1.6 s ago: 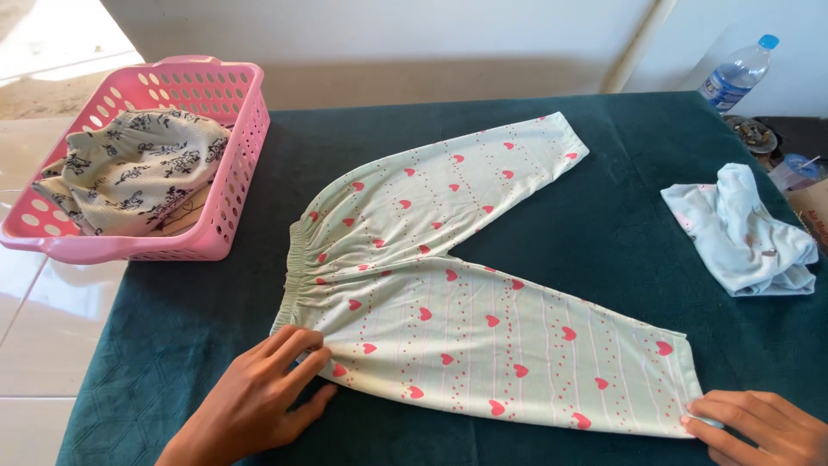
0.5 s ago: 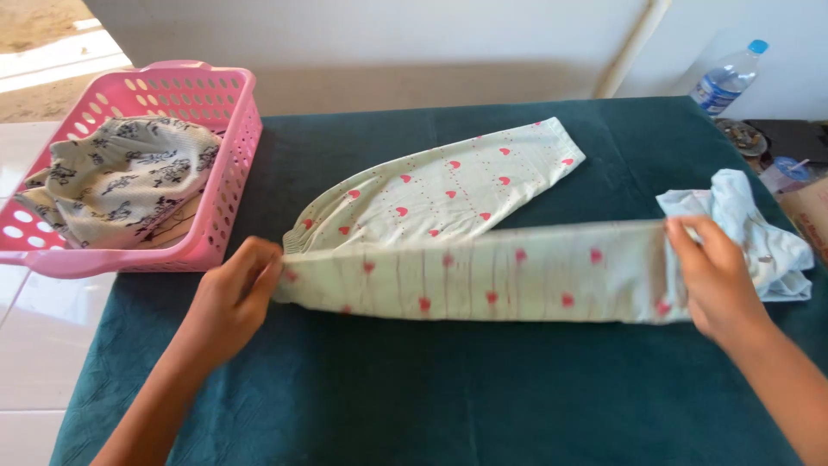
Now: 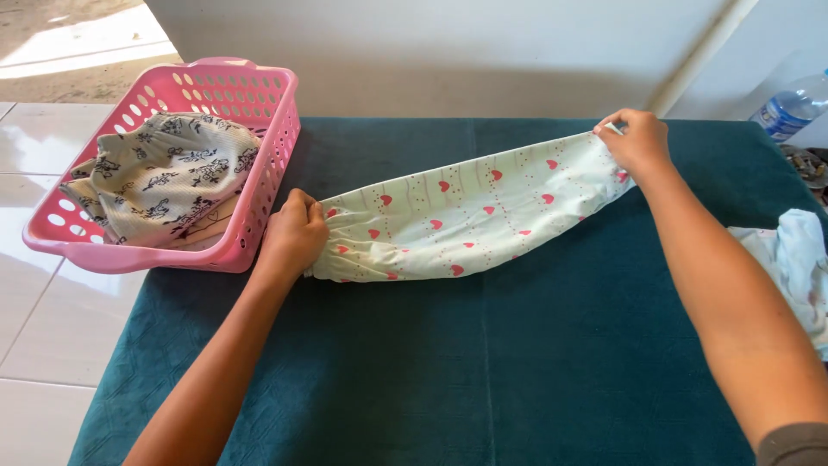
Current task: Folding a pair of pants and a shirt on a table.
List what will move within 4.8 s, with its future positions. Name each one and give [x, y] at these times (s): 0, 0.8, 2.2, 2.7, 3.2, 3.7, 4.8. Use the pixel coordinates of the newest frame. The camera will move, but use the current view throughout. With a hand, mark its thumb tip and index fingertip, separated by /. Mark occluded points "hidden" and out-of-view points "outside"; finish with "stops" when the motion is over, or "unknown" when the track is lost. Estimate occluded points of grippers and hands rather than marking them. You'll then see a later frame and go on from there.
pale green pants with red hearts: [463, 220] [469, 223] [499, 301] stops
left hand: [318, 205]/[312, 210] [334, 221]/[323, 226] [449, 366]/[443, 350] [471, 332]/[466, 261] [443, 339]/[424, 248] [463, 303]/[459, 251] [426, 280]/[402, 260]
right hand: [599, 129]/[604, 128] [623, 148]/[628, 156] [591, 350]/[583, 342] [532, 315]/[531, 254] [625, 293]/[629, 242] [536, 290]/[529, 242] [598, 276]/[604, 264]

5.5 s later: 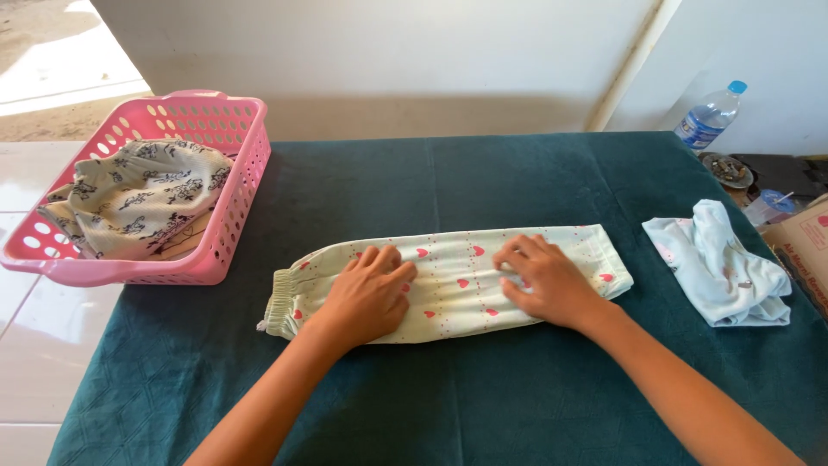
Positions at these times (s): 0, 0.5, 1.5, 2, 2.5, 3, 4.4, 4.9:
pale green pants with red hearts: [446, 285] [450, 284] [448, 292] [448, 292] [448, 292] [448, 286] [403, 289] [403, 289]
left hand: [405, 295]/[411, 278] [367, 285]/[362, 261] [409, 327]/[372, 258] [398, 304]/[381, 256] [387, 306]/[371, 256] [487, 287]/[483, 282] [480, 303]/[460, 247] [459, 294]/[432, 239]
right hand: [506, 284]/[504, 270] [579, 268]/[579, 250] [552, 313]/[549, 261] [549, 288]/[552, 247] [591, 269]/[618, 251] [595, 262]/[615, 241] [496, 293]/[494, 243] [492, 290]/[484, 246]

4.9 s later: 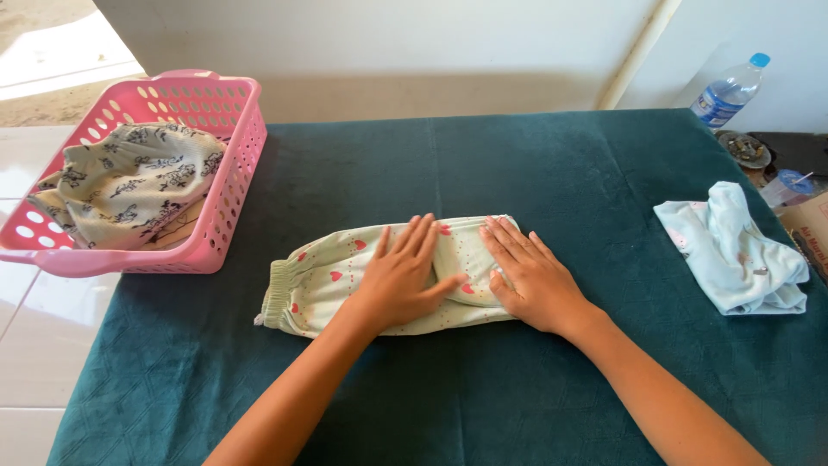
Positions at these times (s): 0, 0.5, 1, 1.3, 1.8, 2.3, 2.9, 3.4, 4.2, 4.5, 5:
pale green pants with red hearts: [399, 276] [401, 274] [398, 274] [398, 273] [393, 275] [399, 271] [468, 271] [490, 256] [484, 290] [491, 288] [491, 285]
left hand: [457, 279]/[430, 223] [307, 279]/[285, 259] [307, 274]/[289, 266] [307, 268]/[295, 265] [327, 258]/[302, 226] [329, 231]/[314, 237] [472, 224]/[457, 188] [469, 218]/[449, 226] [420, 360]/[431, 345] [426, 348]/[432, 332] [443, 299]/[426, 250]
right hand: [492, 274]/[484, 229] [477, 285]/[481, 249] [446, 282]/[457, 269] [426, 287]/[434, 268] [446, 271]/[441, 229] [484, 246]/[474, 225] [526, 244]/[537, 247] [534, 217]/[531, 199] [555, 355]/[549, 341] [567, 338]/[567, 316] [540, 303]/[533, 267]

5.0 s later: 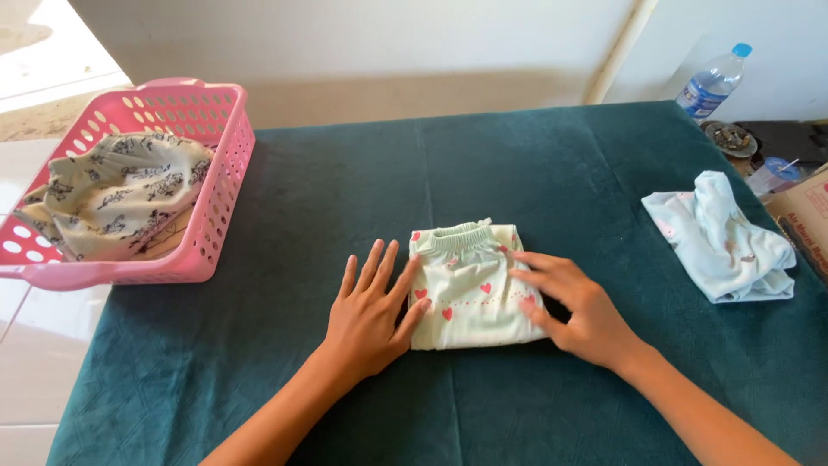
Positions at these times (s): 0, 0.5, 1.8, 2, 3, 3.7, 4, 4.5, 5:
pale green pants with red hearts: [474, 287] [473, 273] [137, 155] stops
light blue printed T-shirt: [719, 242] [719, 242] [719, 242] [721, 240] [567, 280] [463, 284] [462, 285] [458, 298] [454, 297]
left hand: [428, 304]/[410, 255] [449, 257]/[425, 244] [333, 241]/[313, 206] [406, 261]/[391, 229] [444, 286]/[450, 274] [358, 280]/[358, 235] [344, 309]/[347, 291] [359, 341]/[362, 312] [320, 239]/[324, 241]
right hand: [523, 303]/[515, 267] [488, 239]/[506, 204] [671, 214]/[703, 205] [742, 221]/[769, 214] [630, 264]/[630, 248] [555, 276]/[557, 244] [536, 293]/[553, 264] [532, 272]/[532, 257] [540, 188]/[542, 175]

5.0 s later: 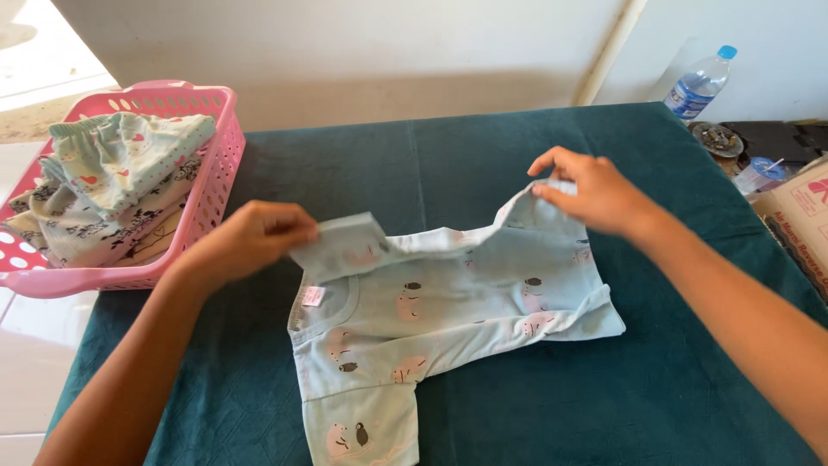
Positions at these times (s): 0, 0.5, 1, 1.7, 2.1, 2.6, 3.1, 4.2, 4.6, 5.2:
light blue printed T-shirt: [450, 298] [436, 268] [432, 265] [431, 273] [433, 277] [434, 292] stops
left hand: [313, 241]/[317, 243] [323, 145]/[319, 149] [331, 151]/[319, 140] outside/[374, 449] outside outside [346, 422]/[342, 421] [355, 232]/[322, 197] [406, 236]/[398, 203] [379, 213]/[345, 184]
right hand: [534, 187]/[537, 174] [508, 157]/[520, 145] [532, 240]/[542, 220] [593, 329]/[591, 316] [595, 339]/[590, 334] [593, 378]/[592, 374] [604, 356]/[591, 356] [495, 223]/[512, 184] [430, 235]/[426, 197] [485, 220]/[510, 177]

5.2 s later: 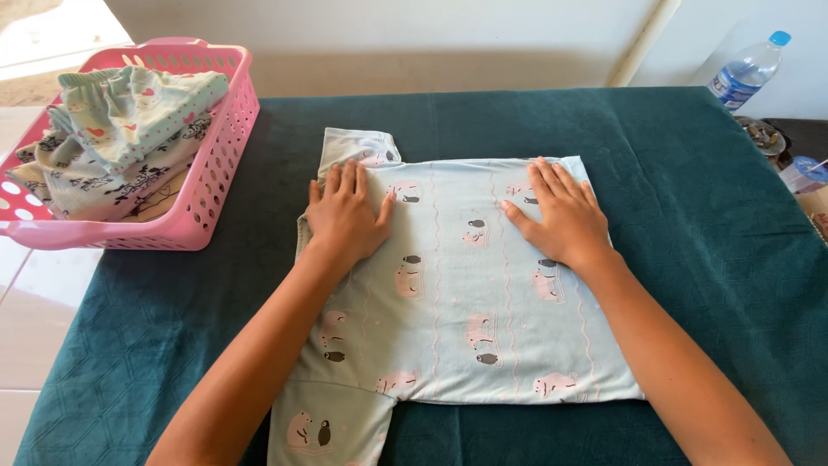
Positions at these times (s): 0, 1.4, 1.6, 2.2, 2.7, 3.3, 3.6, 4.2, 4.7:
left hand: [392, 194]/[359, 162] [361, 202]/[332, 160] [374, 211]/[356, 168] [367, 215]/[350, 176] [433, 263]/[413, 215] [368, 317]/[362, 258] [377, 464]/[391, 385] [350, 460]/[373, 436] outside/[410, 432]
right hand: [503, 208]/[533, 164] [526, 199]/[551, 165] [517, 200]/[536, 165] [527, 210]/[543, 171] [461, 259]/[464, 208] [521, 263]/[543, 213] [548, 397]/[522, 328] [643, 448]/[632, 434] outside/[542, 410]

